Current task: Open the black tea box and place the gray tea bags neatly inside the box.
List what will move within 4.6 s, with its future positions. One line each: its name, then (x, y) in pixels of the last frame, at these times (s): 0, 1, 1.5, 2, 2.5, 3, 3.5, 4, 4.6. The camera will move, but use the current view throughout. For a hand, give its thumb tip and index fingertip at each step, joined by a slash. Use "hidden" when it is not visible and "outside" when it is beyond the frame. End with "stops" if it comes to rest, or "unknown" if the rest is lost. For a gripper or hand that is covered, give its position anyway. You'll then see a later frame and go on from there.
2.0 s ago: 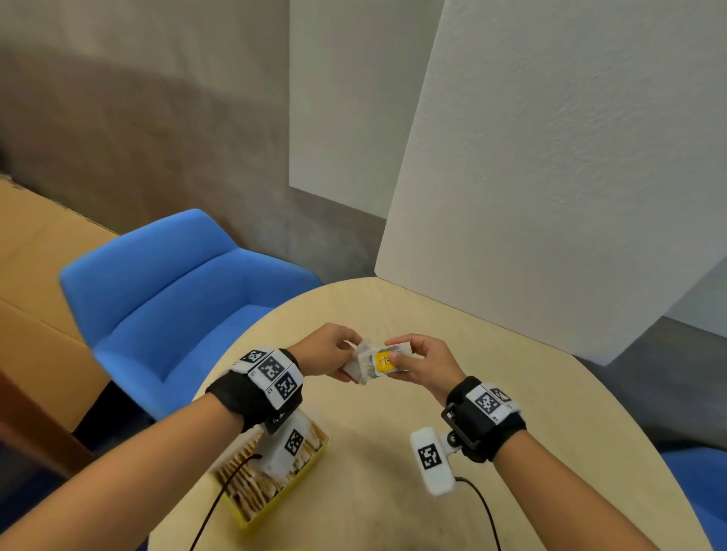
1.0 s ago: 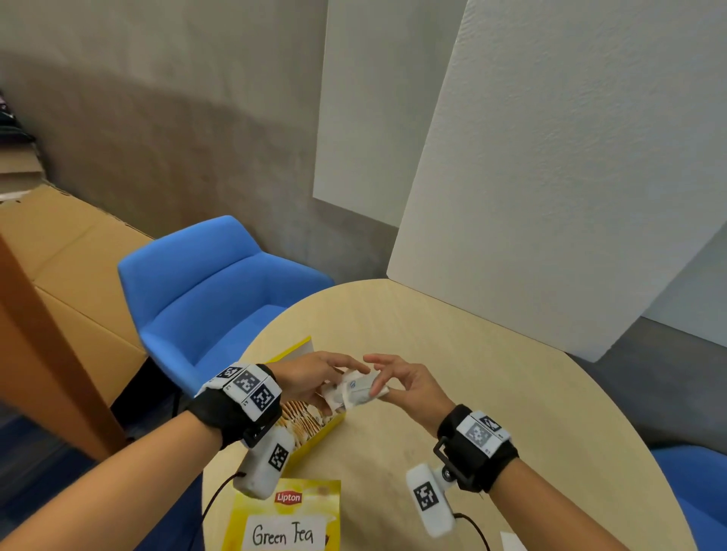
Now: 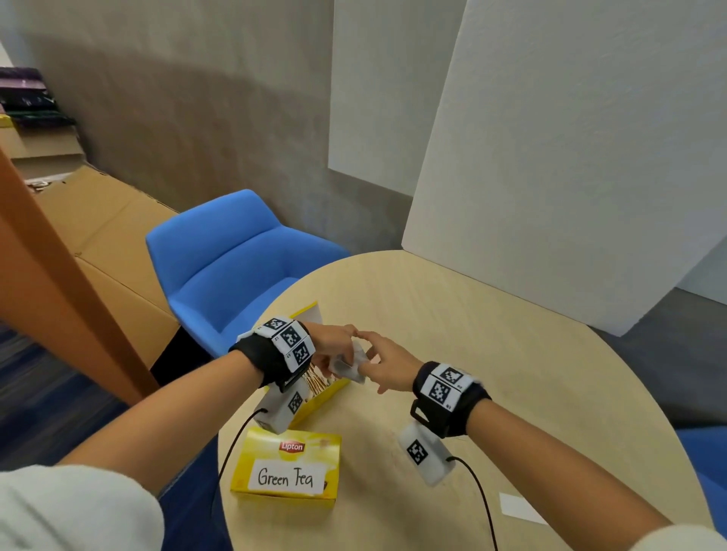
bunch of gray tea bags: (351, 362) (343, 334) (349, 329) (335, 330) (325, 336) (309, 347) stops
left hand: (350, 360)/(360, 339) (329, 340)/(349, 310) (311, 365)/(320, 358) (324, 358)/(331, 352) (313, 358)/(317, 360) (303, 365)/(310, 369) (303, 369)/(314, 368) (300, 370)/(310, 371) (296, 372)/(309, 372)
right hand: (356, 363)/(355, 329) (337, 339)/(338, 332) (347, 334)/(353, 331) (333, 332)/(338, 328) (320, 341)/(325, 338) (310, 353)/(314, 349) (312, 351)/(314, 342) (316, 350)/(314, 342) (318, 347)/(318, 347)

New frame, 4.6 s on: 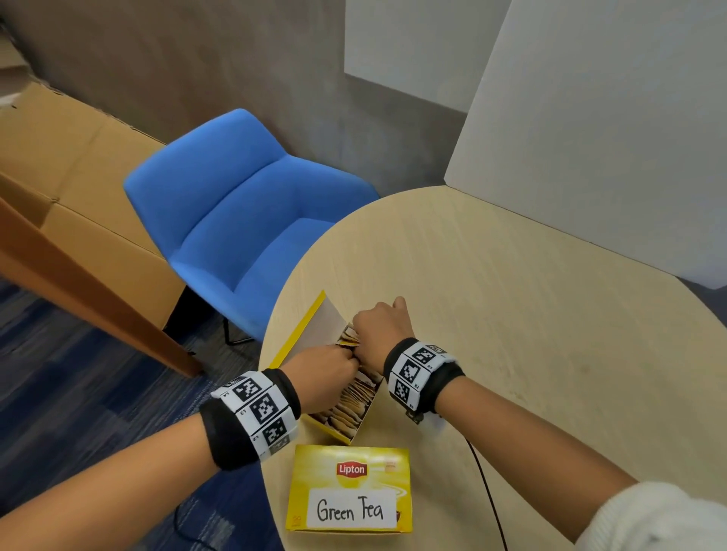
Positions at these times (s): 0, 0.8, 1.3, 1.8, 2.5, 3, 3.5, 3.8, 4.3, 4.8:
bunch of gray tea bags: (349, 336) (346, 342) (364, 327) (367, 324) (367, 323) (363, 324) (370, 334) (367, 335) (367, 338) hidden
yellow Lipton black tea box: (343, 394) (343, 394) (345, 385) (348, 375) (354, 374) (351, 375) (349, 378) stops
left hand: (342, 369)/(355, 364) (343, 371)/(349, 370) (337, 387)/(343, 372) (358, 375)/(346, 372) (387, 364)/(356, 359) (381, 374)/(348, 373) (340, 347)/(359, 337) (347, 396)/(361, 389) (356, 389)/(353, 376) (333, 423)/(309, 416)
right hand: (365, 334)/(367, 339) (359, 328)/(354, 332) (360, 336)/(369, 310) (374, 330)/(369, 324) (372, 335)/(372, 322) (376, 331)/(373, 322) (363, 332)/(370, 313) (365, 332)/(379, 334) (376, 342)/(384, 329) (365, 361)/(372, 362)

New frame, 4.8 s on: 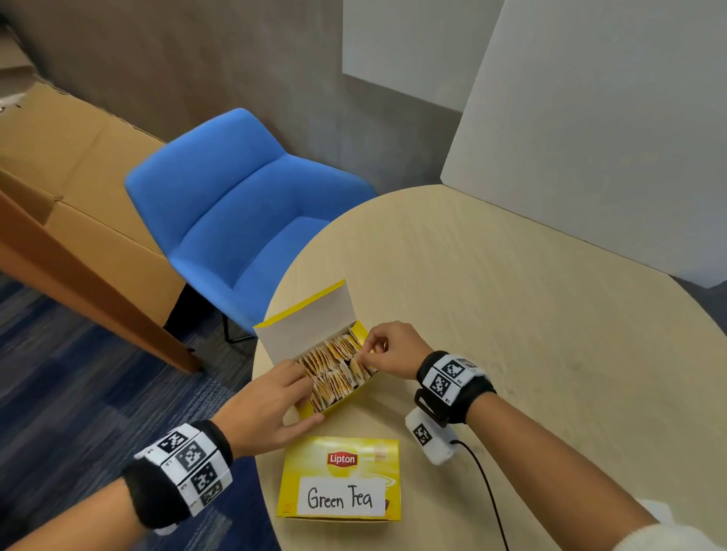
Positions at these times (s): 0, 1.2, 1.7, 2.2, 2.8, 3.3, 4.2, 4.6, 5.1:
yellow Lipton black tea box: (331, 367) (407, 346) stops
left hand: (325, 414)/(301, 407) (379, 309)/(373, 288) (392, 350)/(370, 331) (395, 349)/(375, 300) (378, 288)/(379, 308) (379, 352)/(385, 323) (388, 349)/(392, 333) (380, 363)/(398, 341) (382, 355)/(397, 341)
right hand: (357, 355)/(364, 356) (424, 350)/(450, 357) (405, 350)/(450, 353) (412, 346)/(451, 349) (464, 302)/(443, 317) (432, 366)/(434, 335) (436, 356)/(423, 342) (430, 373)/(419, 341) (430, 363)/(419, 343)

